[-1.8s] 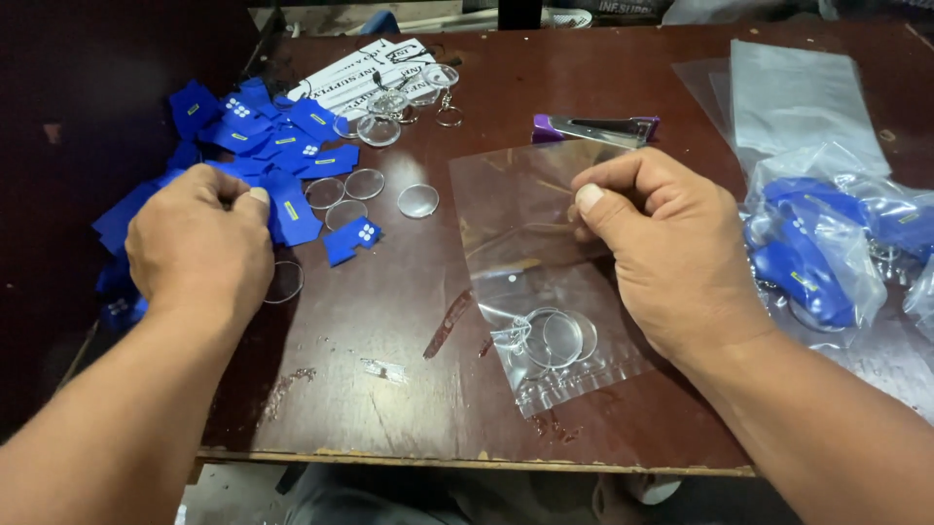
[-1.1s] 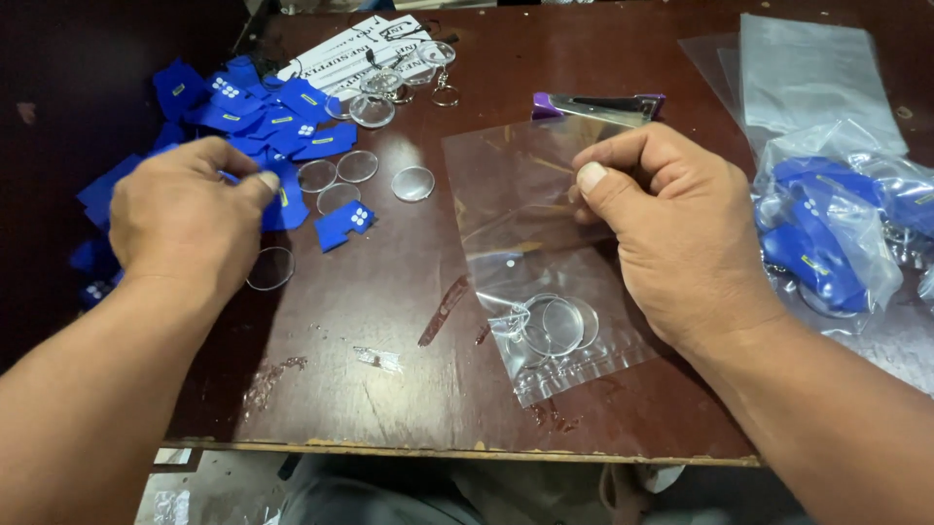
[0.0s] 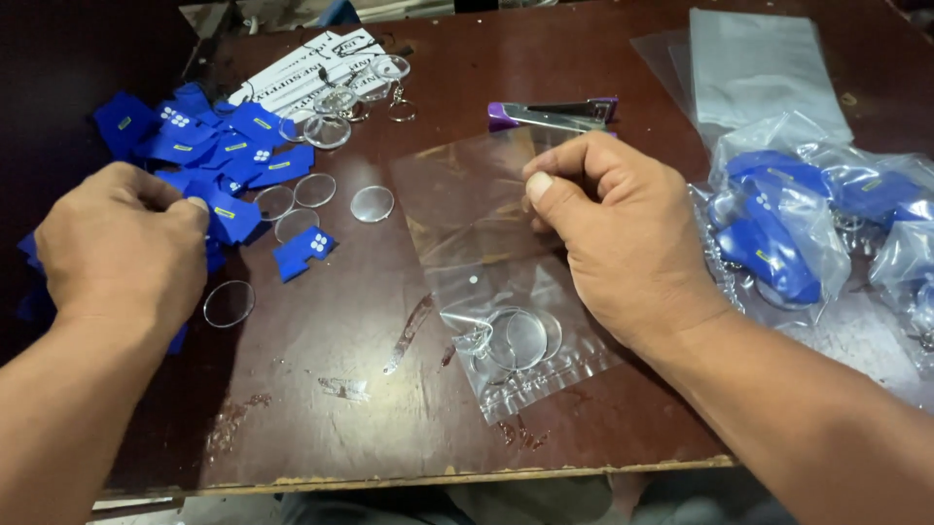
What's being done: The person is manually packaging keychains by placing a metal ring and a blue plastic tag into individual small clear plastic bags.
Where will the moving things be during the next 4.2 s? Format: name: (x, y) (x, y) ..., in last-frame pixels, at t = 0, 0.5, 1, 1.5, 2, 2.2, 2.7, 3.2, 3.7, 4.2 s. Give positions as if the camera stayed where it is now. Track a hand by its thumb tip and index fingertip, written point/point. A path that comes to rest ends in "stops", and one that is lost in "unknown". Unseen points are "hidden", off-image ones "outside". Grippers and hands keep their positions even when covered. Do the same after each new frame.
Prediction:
clear plastic bag with keyring discs: (504, 271) (500, 274) (501, 272) (502, 276) (503, 276) (504, 276) (513, 272) (517, 282) (521, 274) (532, 266)
blue shirt-shaped tag with yellow label: (225, 213) (215, 206) (203, 190) (166, 178) (242, 155) (321, 172) (434, 178) (489, 171) (523, 159) (543, 176)
left hand: (189, 208)/(183, 210) (168, 188)/(164, 196) (188, 205)/(177, 206) (164, 193)/(162, 182) (231, 179)/(232, 138) (293, 204)/(316, 157) (399, 153)/(437, 236) (471, 207)/(488, 215) (468, 193)/(480, 207) (454, 182)/(460, 199)
right hand: (540, 185)/(526, 188) (536, 184)/(522, 191) (536, 183)/(525, 189) (537, 184)/(527, 193) (534, 185)/(523, 196) (534, 184)/(523, 196) (552, 164)/(533, 181) (564, 151)/(524, 148) (554, 168)/(542, 140) (576, 160)/(562, 155)

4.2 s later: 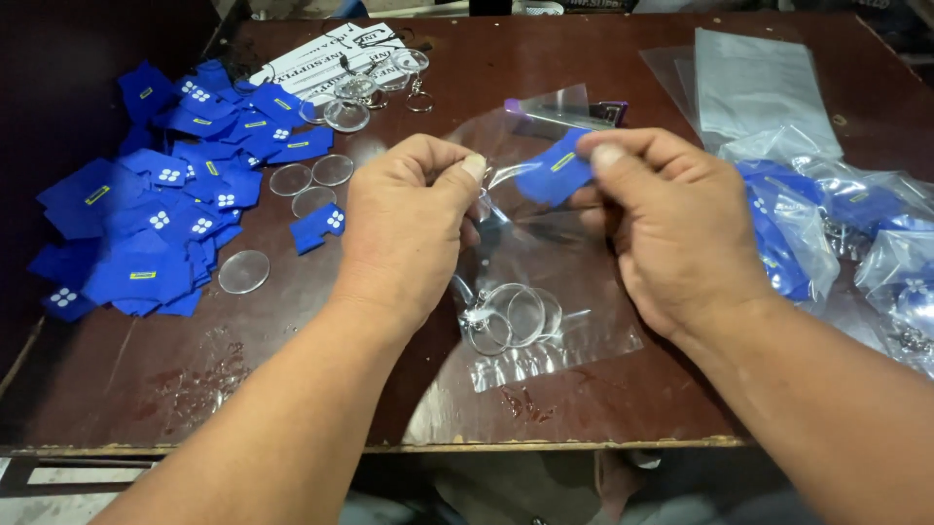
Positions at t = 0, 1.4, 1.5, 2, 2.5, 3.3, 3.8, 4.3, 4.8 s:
clear plastic bag with keyring discs: (546, 251) (519, 263) (519, 264) (515, 265) (517, 272) (515, 267) (519, 274) (522, 283) (521, 282)
blue shirt-shaped tag with yellow label: (560, 166) (603, 146) (609, 138) (619, 124) (617, 107) (585, 95) (590, 92) (581, 102) (564, 113)
left hand: (477, 165)/(482, 182) (471, 179)/(478, 187) (472, 177)/(477, 188) (473, 171)/(474, 189) (478, 183)/(482, 192) (470, 183)/(474, 189) (472, 190)/(483, 185) (481, 191)/(483, 205) (481, 183)/(481, 205)
right hand: (594, 152)/(581, 147) (613, 153)/(620, 129) (619, 150)/(633, 131) (635, 136)/(652, 118) (643, 117)/(659, 113) (615, 101)/(630, 100) (615, 120)/(620, 126) (613, 122)/(621, 131) (596, 130)/(604, 137)

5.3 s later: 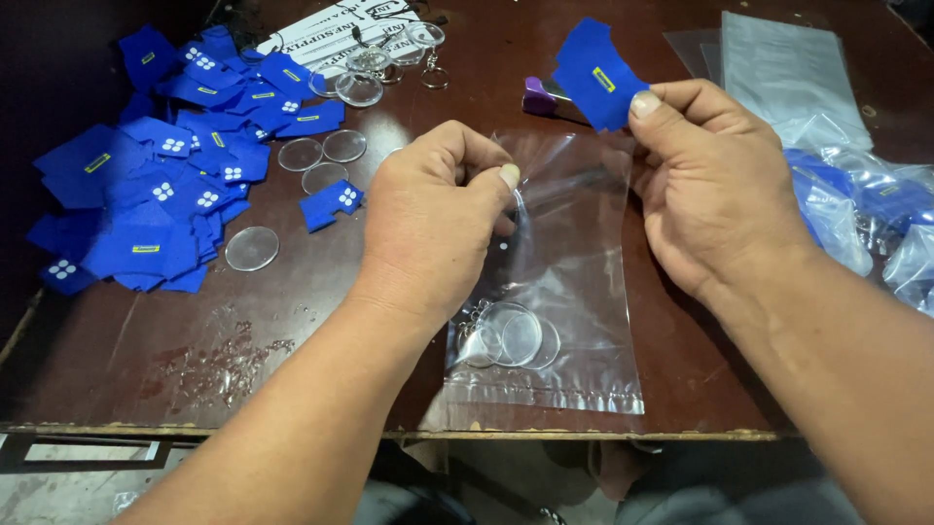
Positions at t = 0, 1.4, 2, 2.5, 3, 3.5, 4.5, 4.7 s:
blue shirt-shaped tag with yellow label: (601, 77) (592, 99) (583, 110) (597, 92) (593, 94) (567, 116) (589, 92) (574, 109)
right hand: (633, 99)/(635, 100) (620, 121)/(627, 135) (610, 129)/(624, 143) (626, 115)/(630, 127) (620, 115)/(624, 127) (597, 133)/(604, 144) (619, 115)/(625, 127) (608, 129)/(615, 135)

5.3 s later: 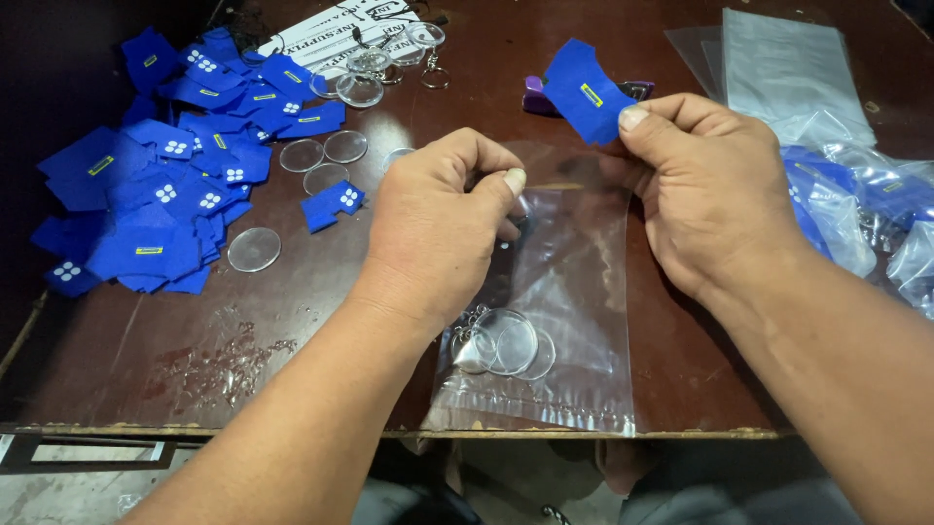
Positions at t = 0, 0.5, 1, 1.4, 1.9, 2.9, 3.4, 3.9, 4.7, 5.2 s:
clear plastic bag with keyring discs: (541, 284) (540, 281) (535, 273) (535, 269) (532, 247) (566, 182) (510, 200) (501, 206) (527, 215) (529, 218)
blue shirt-shaped tag with yellow label: (590, 93) (573, 121) (555, 132) (557, 160) (534, 197) (534, 197) (534, 197) (536, 189) (586, 158) (603, 108)
left hand: (513, 179)/(518, 191) (508, 174)/(520, 187) (503, 167)/(509, 184) (504, 164)/(509, 178) (490, 146)/(495, 157) (503, 129)/(494, 111) (448, 131)/(448, 129) (436, 133)/(442, 133) (476, 157)/(477, 141) (482, 153)/(492, 159)
right hand: (620, 114)/(629, 130) (606, 134)/(610, 140) (593, 145)/(593, 139) (595, 148)/(587, 122) (593, 129)/(586, 136) (610, 41)/(607, 66) (560, 182)/(540, 172) (568, 193)/(567, 192) (601, 166)/(597, 160) (632, 126)/(633, 126)

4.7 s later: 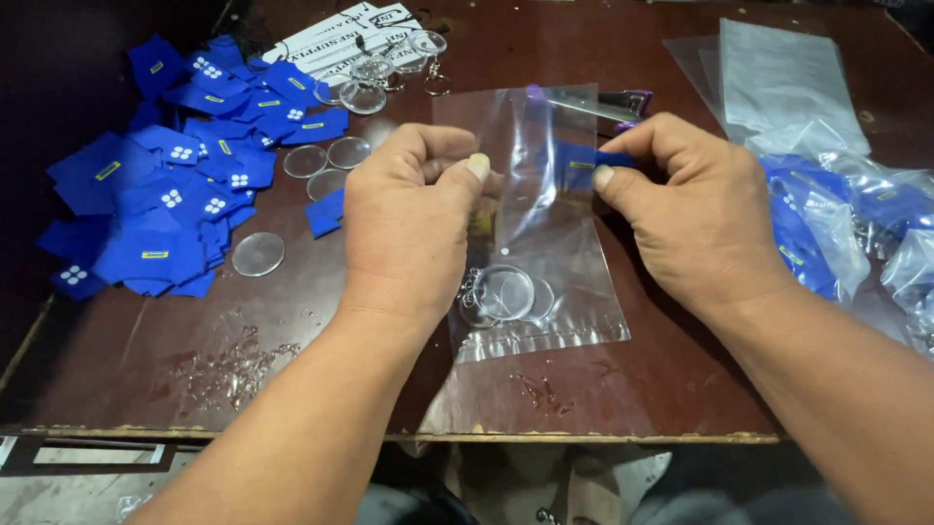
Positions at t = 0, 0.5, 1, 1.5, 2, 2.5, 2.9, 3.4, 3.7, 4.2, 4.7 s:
clear plastic bag with keyring discs: (528, 222) (530, 225) (533, 233) (532, 233) (533, 237) (534, 236) (532, 236) (533, 236) (543, 248) (539, 242) (537, 242)
blue shirt-shaped tag with yellow label: (587, 166) (603, 118) (602, 28) (566, 58) (568, 51) (563, 93) (543, 97) (557, 109) (561, 71) (569, 78) (554, 101)
left hand: (478, 165)/(479, 149) (484, 161)/(494, 167) (481, 167)/(491, 171) (481, 162)/(486, 176) (484, 160)/(493, 183) (483, 162)/(493, 173) (488, 168)/(495, 179) (491, 171)/(495, 182) (493, 183)/(503, 185) (486, 171)/(496, 182) (491, 169)/(505, 164)
right hand: (601, 174)/(597, 168) (631, 136)/(632, 135) (640, 45)/(643, 44) (604, 67)/(600, 73) (608, 60)/(600, 66) (598, 101)/(584, 110) (578, 115)/(567, 116) (591, 120)/(585, 120) (594, 85)/(582, 85) (603, 94)/(594, 108) (592, 108)/(590, 121)

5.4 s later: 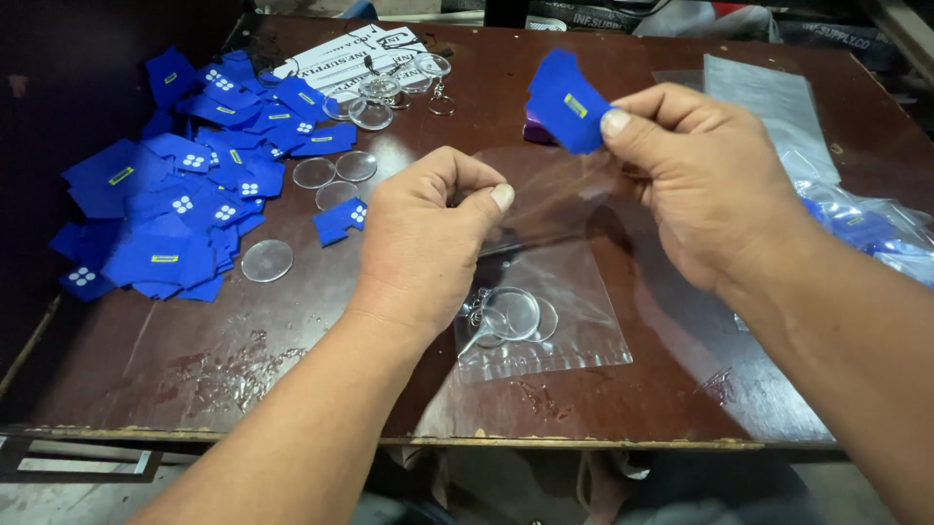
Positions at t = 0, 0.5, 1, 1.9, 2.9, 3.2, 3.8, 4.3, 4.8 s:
blue shirt-shaped tag with yellow label: (571, 104) (565, 108) (561, 118) (571, 104) (521, 198) (521, 198) (539, 196) (577, 173) (594, 172)
left hand: (503, 195)/(502, 204) (506, 198)/(503, 203) (504, 195)/(506, 202) (496, 187)/(503, 204) (497, 186)/(505, 201) (498, 183)/(500, 202) stops
right hand: (601, 121)/(596, 129) (599, 123)/(594, 133) (593, 135)/(591, 139) (604, 124)/(600, 138) (610, 148)/(588, 153) (593, 150)/(584, 142) (565, 220)/(568, 225) (596, 196)/(591, 193) (617, 190)/(625, 140)

